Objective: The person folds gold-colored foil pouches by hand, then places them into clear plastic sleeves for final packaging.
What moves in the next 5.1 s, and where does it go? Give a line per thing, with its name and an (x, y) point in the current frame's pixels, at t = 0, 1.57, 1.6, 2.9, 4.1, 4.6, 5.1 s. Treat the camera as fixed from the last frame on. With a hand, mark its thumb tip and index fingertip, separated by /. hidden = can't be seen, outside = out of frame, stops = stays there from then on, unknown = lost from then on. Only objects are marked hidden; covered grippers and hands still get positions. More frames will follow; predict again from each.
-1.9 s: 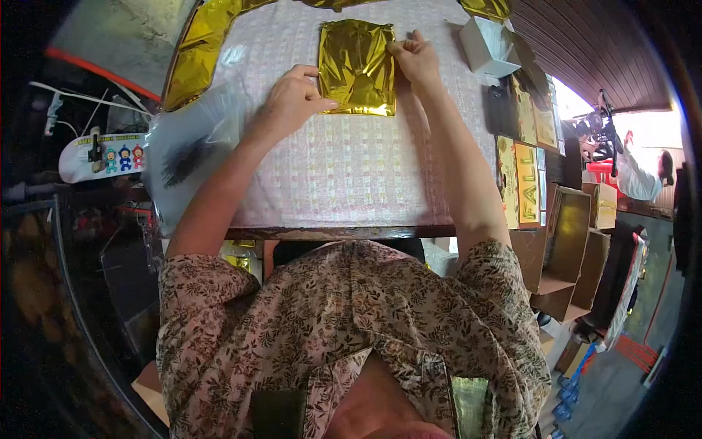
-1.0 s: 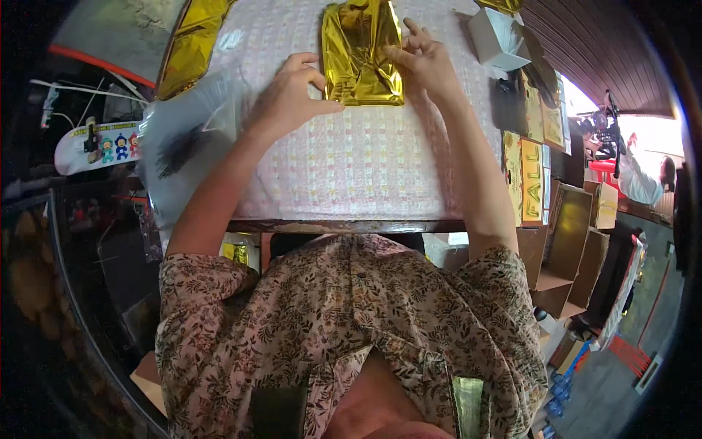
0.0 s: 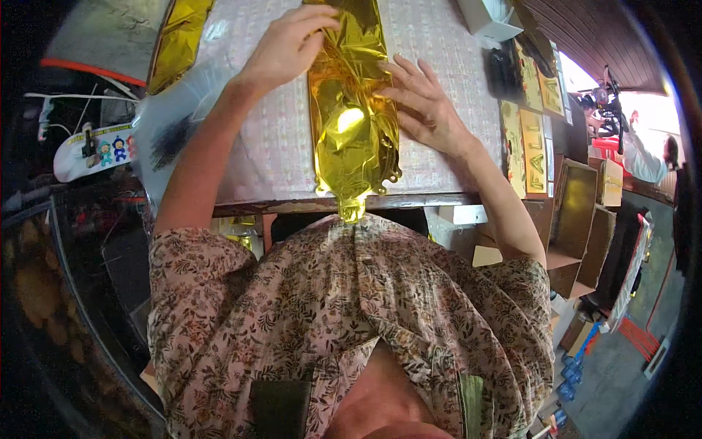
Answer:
left hand: (320, 36)/(337, 24) (367, 48)/(385, 30) (367, 42)/(384, 26) (328, 23)/(321, 13) (377, 48)/(381, 33) (365, 29)/(371, 19) (308, 90)/(357, 68)
right hand: (401, 114)/(380, 96) (368, 79)/(369, 67) (365, 79)/(366, 66) (354, 82)/(349, 58) (403, 83)/(372, 65) (383, 85)/(359, 71) (379, 84)/(362, 69)

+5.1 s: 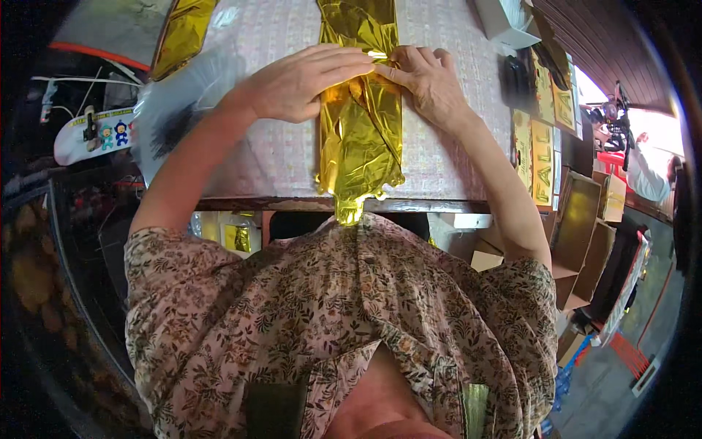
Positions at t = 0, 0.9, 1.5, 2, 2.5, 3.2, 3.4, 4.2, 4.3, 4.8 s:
gold foil pouch: (360, 99) (357, 34) (357, 34) (352, 38) (354, 35) (350, 29) (347, 27) (350, 27) (349, 29) (355, 31)
left hand: (318, 84)/(371, 66) (337, 35)/(344, 38) (335, 34)/(341, 46) (319, 63)/(308, 65) (323, 66)/(306, 70) (321, 69)/(302, 75) (322, 68)/(304, 72) (337, 64)/(342, 23) (339, 69)/(339, 28) (341, 75)/(336, 28)
right hand: (392, 83)/(375, 66) (398, 68)/(398, 56) (395, 65)/(397, 64) (389, 68)/(396, 58) (388, 67)/(400, 51) (386, 63)/(400, 41) (338, 52)/(358, 13) (338, 52)/(360, 19) (338, 51)/(359, 19) (384, 5)/(395, 7)

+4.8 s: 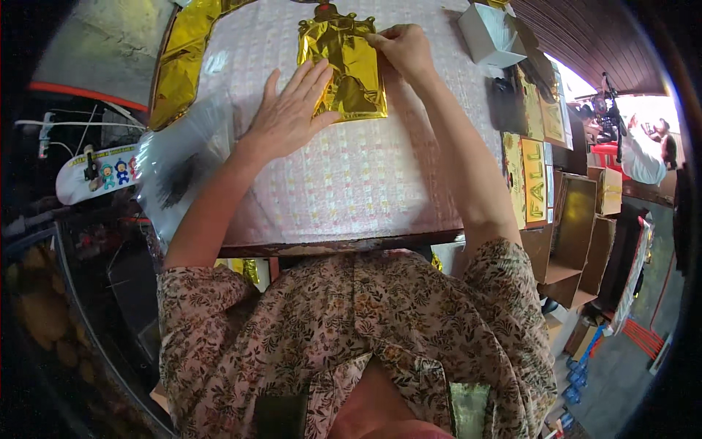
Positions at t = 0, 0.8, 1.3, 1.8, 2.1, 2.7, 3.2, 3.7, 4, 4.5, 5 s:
gold foil pouch: (343, 68) (341, 71) (338, 65) (339, 67) (343, 67) (340, 63) (341, 68) (344, 64) (343, 57) (363, 123) (366, 133)
right hand: (370, 36)/(381, 36) (360, 34)/(364, 32) (331, 104)/(348, 57) (358, 76)/(371, 47) (374, 32)/(380, 35) (361, 37)/(371, 43) (368, 31)/(377, 37) (369, 41)/(379, 47) (364, 42)/(373, 45) (413, 131)/(400, 120) (405, 153)/(393, 137)

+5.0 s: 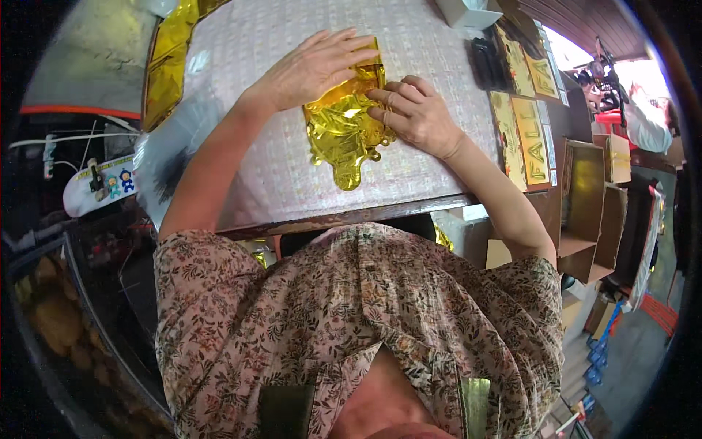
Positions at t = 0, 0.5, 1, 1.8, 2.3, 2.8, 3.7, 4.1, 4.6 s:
left hand: (351, 73)/(373, 52) (353, 82)/(375, 61) (352, 82)/(372, 50) (353, 82)/(370, 46) (353, 81)/(375, 58) (353, 80)/(378, 63) (357, 82)/(372, 69) (351, 70)/(365, 55) (339, 84)/(358, 59)
right hand: (389, 123)/(374, 109) (398, 132)/(390, 112) (406, 77)/(385, 55) (399, 75)/(384, 54) (385, 98)/(379, 72) (398, 131)/(391, 112) (387, 95)/(382, 78) stops

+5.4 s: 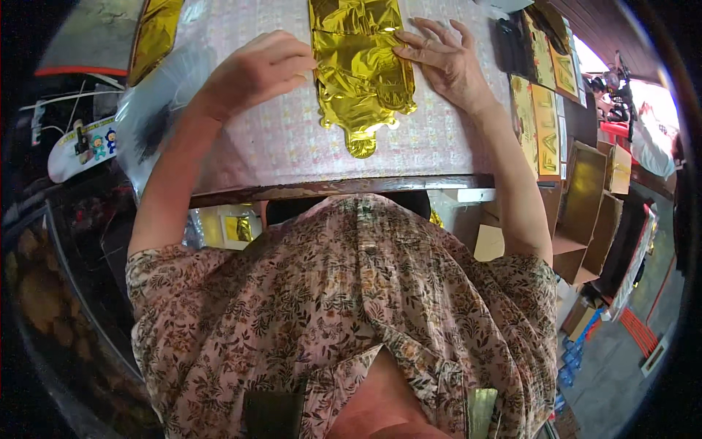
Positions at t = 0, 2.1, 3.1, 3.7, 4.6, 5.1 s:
gold foil pouch: (362, 68) (354, 68) (353, 37) (353, 38) stops
left hand: (295, 81)/(309, 65) (315, 86)/(331, 67) (320, 63)/(308, 61) (321, 65)/(302, 69) (340, 54)/(333, 13) (338, 56)/(329, 16)
right hand: (418, 59)/(396, 50) (407, 74)/(398, 63) (392, 67)/(401, 70) (389, 61)/(409, 52) (330, 83)/(358, 29) (346, 72)/(377, 23)

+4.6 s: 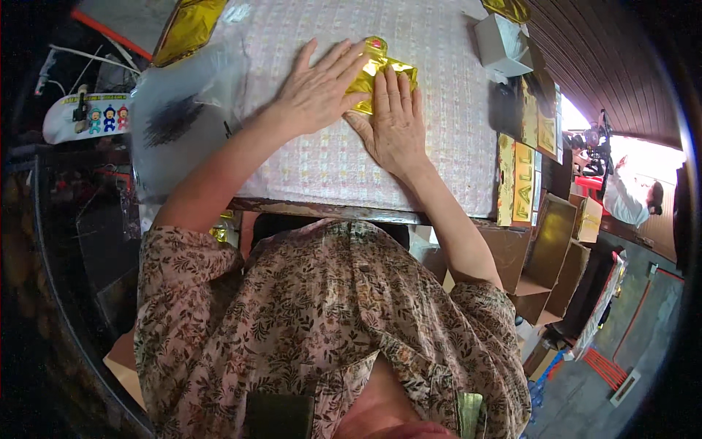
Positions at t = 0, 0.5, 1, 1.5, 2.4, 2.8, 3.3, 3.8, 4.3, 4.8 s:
gold foil pouch: (375, 81) (375, 84) (377, 85) (374, 90) (369, 93) (369, 98) (369, 98) (371, 99) (374, 98) (367, 108)
left hand: (362, 93)/(365, 53) (358, 93)/(359, 54) (362, 93)/(365, 28) (371, 126)/(340, 38) (369, 129)/(358, 130) (362, 124)/(347, 126) (363, 130)/(345, 125) (362, 128)/(346, 125) (362, 138)/(359, 124) (372, 110)/(363, 105)
right hand: (347, 116)/(382, 73) (363, 110)/(400, 71) (398, 107)/(435, 70) (387, 141)/(398, 99) (392, 133)/(394, 123) (394, 126)/(403, 124) (401, 127)/(405, 120) (403, 137)/(397, 125) (396, 140)/(392, 124) (392, 133)/(397, 125)

